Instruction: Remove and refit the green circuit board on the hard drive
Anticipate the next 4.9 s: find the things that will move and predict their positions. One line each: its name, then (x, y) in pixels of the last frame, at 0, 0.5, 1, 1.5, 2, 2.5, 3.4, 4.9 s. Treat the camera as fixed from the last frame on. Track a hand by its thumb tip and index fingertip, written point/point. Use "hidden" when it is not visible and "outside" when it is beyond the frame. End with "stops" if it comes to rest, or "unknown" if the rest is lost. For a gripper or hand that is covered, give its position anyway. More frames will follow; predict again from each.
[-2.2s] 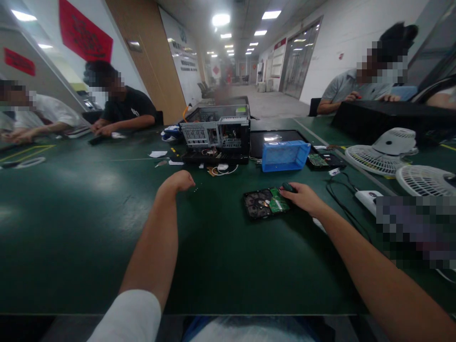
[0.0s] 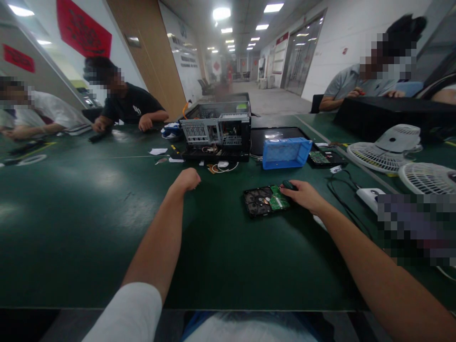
left hand: (197, 181)/(199, 183) (196, 182)/(198, 182) (197, 183)/(198, 184) (198, 182)/(198, 184) (197, 182)/(199, 184) (199, 185)/(200, 183) (236, 178)/(233, 180) (274, 203)/(274, 204)

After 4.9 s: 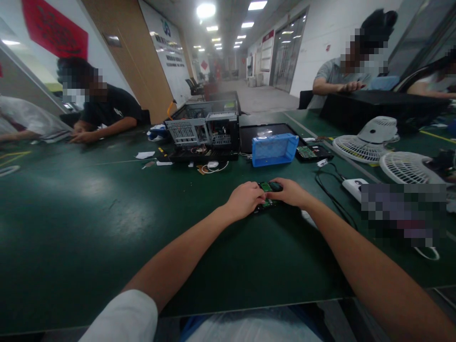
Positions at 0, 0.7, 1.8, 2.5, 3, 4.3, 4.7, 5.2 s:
hard drive with green circuit board: (264, 200) (260, 200) (250, 192) (256, 191) stops
green-handled screwdriver: (274, 186) (274, 186) (282, 175) (279, 176) (285, 164) (266, 177) (245, 162) (242, 164)
left hand: (264, 200)/(264, 201) (261, 197)/(261, 199) (242, 206)/(241, 172) (244, 205)/(247, 175) (252, 187)/(246, 173) (263, 188)/(263, 175) (256, 169)/(243, 145) (249, 171)/(244, 152)
right hand: (266, 194)/(268, 185) (265, 193)/(268, 187) (277, 175)/(276, 175) (274, 178)/(275, 178) (281, 168)/(285, 153) (261, 181)/(271, 172) (274, 172)/(273, 165) (261, 193)/(266, 177)

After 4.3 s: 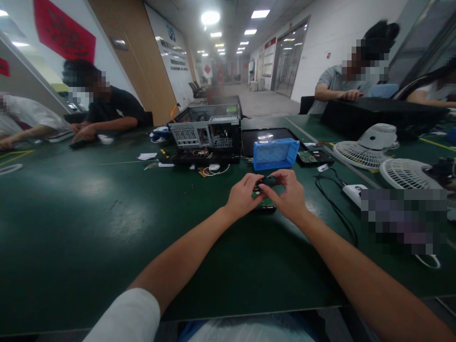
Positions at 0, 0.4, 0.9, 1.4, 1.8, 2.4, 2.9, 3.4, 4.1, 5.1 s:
green-handled screwdriver: (267, 181) (246, 165) (243, 167) (244, 168) (243, 169) (244, 169) stops
left hand: (265, 191)/(264, 178) (258, 172)/(246, 148) (250, 174)/(246, 155) (250, 176)/(247, 156) (248, 165)/(250, 160) (246, 164)/(251, 163) (256, 171)/(249, 166) (250, 168)/(252, 161) (259, 173)/(249, 166) (249, 166)/(253, 161)
right hand: (263, 185)/(272, 176) (275, 175)/(275, 169) (262, 197)/(267, 180) (262, 199)/(267, 181) (263, 199)/(267, 181) (264, 196)/(267, 185) stops

